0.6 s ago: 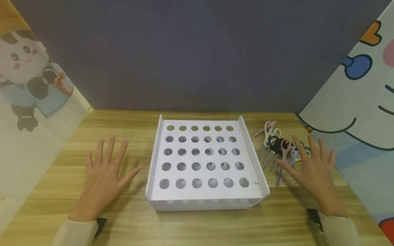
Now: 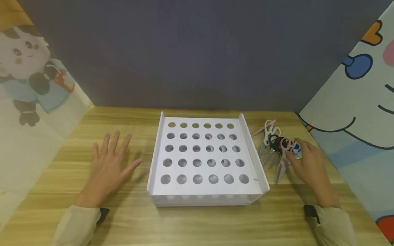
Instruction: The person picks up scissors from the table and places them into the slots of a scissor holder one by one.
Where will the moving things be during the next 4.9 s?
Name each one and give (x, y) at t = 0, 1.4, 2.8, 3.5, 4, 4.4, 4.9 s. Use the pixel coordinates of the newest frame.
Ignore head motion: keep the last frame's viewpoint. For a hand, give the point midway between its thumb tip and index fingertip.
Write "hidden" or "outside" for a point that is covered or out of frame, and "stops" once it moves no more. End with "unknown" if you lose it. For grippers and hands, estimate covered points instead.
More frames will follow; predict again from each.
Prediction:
large dusty-pink scissors: (284, 157) (285, 157) (285, 141) (282, 133) (288, 114) (289, 98) (257, 104)
left hand: (135, 148) (165, 116) stops
right hand: (295, 145) (292, 142) (294, 122) (297, 113) (302, 94) (308, 81) (265, 95)

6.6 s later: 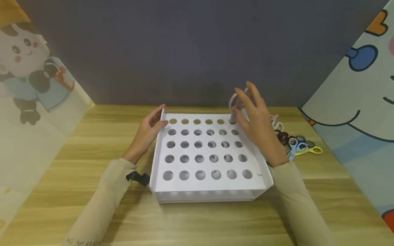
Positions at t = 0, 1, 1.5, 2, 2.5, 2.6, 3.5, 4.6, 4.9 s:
black-handled scissors: (279, 143) (279, 143) (279, 143) (276, 143) (275, 142) (275, 142) (276, 139) (277, 134) (277, 131)
right hand: (238, 101) (270, 96) (276, 112) (278, 128) (277, 134) (277, 134) (280, 129) (282, 124) (283, 121)

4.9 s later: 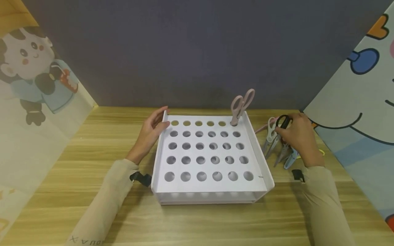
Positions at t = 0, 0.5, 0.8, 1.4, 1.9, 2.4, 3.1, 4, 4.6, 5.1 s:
black-handled scissors: (278, 133) (279, 126) (280, 122) (285, 113) (285, 107) (248, 103) (211, 98) (204, 115) (209, 118) (211, 119)
right hand: (285, 123) (286, 113) (289, 108) (299, 98) (302, 90) (260, 89) (213, 83) (210, 109) (219, 112) (221, 116)

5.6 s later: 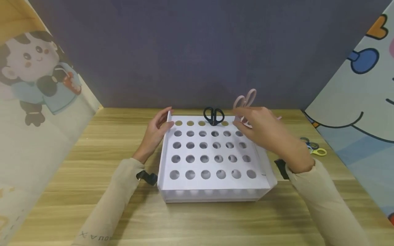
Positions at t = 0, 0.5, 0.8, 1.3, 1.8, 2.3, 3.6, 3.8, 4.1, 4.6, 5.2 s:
white-handled scissors: (279, 130) (279, 130) (279, 130) (271, 134) (269, 131) (269, 132) (277, 119) (277, 116) (277, 112) (279, 105) (282, 102)
right hand: (234, 119) (264, 115) (273, 111) (278, 120) (273, 134) (277, 131) (286, 107) (287, 103) (289, 98) (294, 89) (304, 84)

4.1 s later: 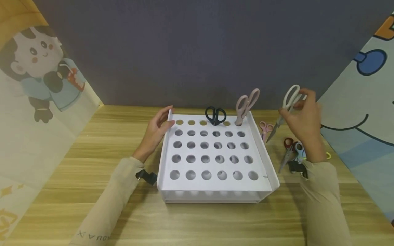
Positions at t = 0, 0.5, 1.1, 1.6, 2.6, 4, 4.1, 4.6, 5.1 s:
white-handled scissors: (284, 111) (289, 103) (296, 99) (299, 89) (230, 86) (191, 100) (191, 103) (190, 110) (192, 112)
right hand: (294, 99) (300, 89) (311, 83) (306, 72) (225, 69) (184, 88) (185, 92) (185, 105) (195, 103)

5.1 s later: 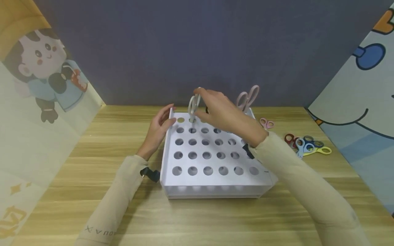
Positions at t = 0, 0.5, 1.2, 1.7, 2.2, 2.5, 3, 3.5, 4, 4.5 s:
small pink scissors: (267, 126) (267, 126) (267, 126) (267, 126) (266, 130) (265, 133) (268, 137) (273, 138) (275, 134) (275, 125)
right hand: (195, 102) (219, 112) (267, 110) (272, 110) unknown

